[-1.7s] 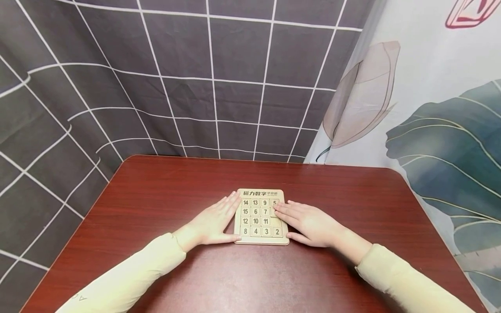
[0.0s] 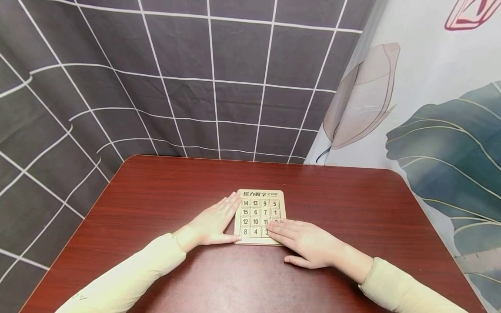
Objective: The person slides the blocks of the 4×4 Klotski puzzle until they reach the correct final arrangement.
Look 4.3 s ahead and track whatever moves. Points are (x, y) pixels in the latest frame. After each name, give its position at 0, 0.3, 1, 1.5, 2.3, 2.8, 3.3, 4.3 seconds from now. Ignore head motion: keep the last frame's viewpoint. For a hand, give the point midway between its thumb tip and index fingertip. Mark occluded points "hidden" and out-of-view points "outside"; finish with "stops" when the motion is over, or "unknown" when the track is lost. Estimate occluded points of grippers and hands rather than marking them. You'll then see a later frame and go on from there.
right hand: (279, 247) (285, 247) (276, 247) (272, 248) (264, 251) (261, 249) (265, 246) (258, 246)

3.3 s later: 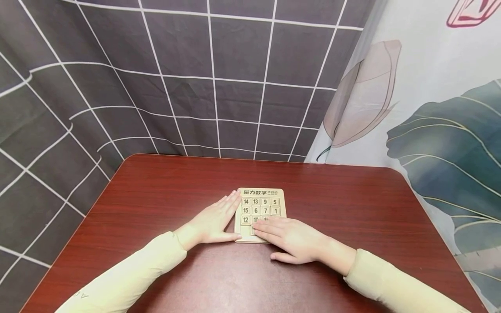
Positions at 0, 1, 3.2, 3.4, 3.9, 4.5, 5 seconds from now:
wooden tile number 12: (246, 220) (245, 230) stops
right hand: (265, 244) (258, 244) (254, 217) (255, 223) (259, 218) (256, 215) (259, 212)

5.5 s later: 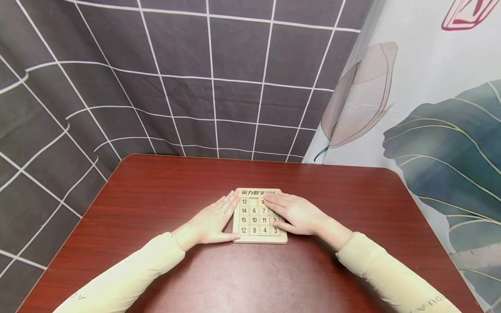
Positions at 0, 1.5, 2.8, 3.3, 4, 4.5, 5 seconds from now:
wooden tile number 2: (275, 221) (275, 221) (275, 221) (275, 221) (275, 218) (274, 211) (274, 211)
right hand: (271, 213) (280, 215) (282, 217) (282, 219) (285, 231) (284, 226) (286, 248)

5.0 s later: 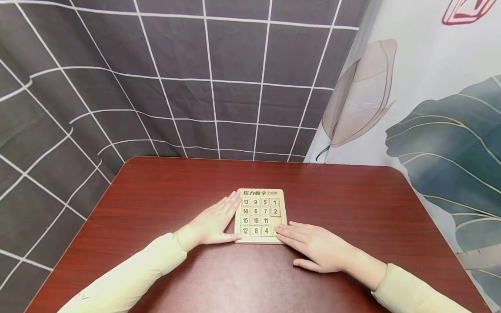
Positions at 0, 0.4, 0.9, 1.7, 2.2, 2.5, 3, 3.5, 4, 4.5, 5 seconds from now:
wooden tile number 3: (277, 230) (276, 225) (275, 221) (276, 220) (276, 220) (276, 220) (276, 220) hidden hidden hidden hidden
wooden tile number 4: (266, 230) (266, 230) (266, 230) (276, 231) hidden hidden hidden hidden hidden hidden hidden
right hand: (287, 248) (286, 243) (282, 242) (288, 247) (274, 247) (269, 246) (279, 246) (261, 244) (260, 245) (265, 244) (254, 237)

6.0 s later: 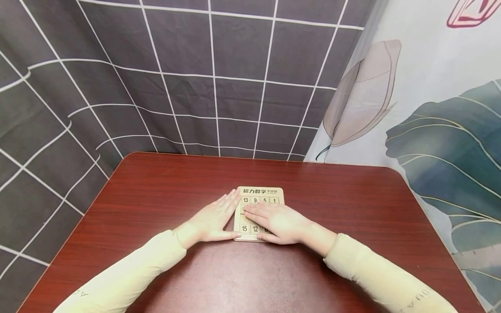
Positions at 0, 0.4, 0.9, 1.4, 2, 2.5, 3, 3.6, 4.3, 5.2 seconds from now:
right hand: (253, 226) (253, 227) (253, 229) (251, 214) (253, 223) (263, 212) (256, 212) (263, 212) (262, 212) (282, 213)

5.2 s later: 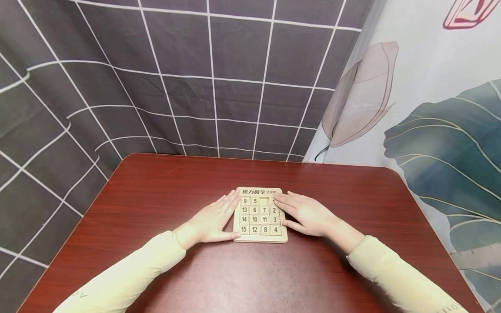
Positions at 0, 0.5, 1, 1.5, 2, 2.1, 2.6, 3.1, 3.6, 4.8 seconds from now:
right hand: (281, 213) (272, 213) (279, 219) (281, 216) (281, 220) (281, 225) (282, 229) (282, 226) (285, 246) (278, 244)

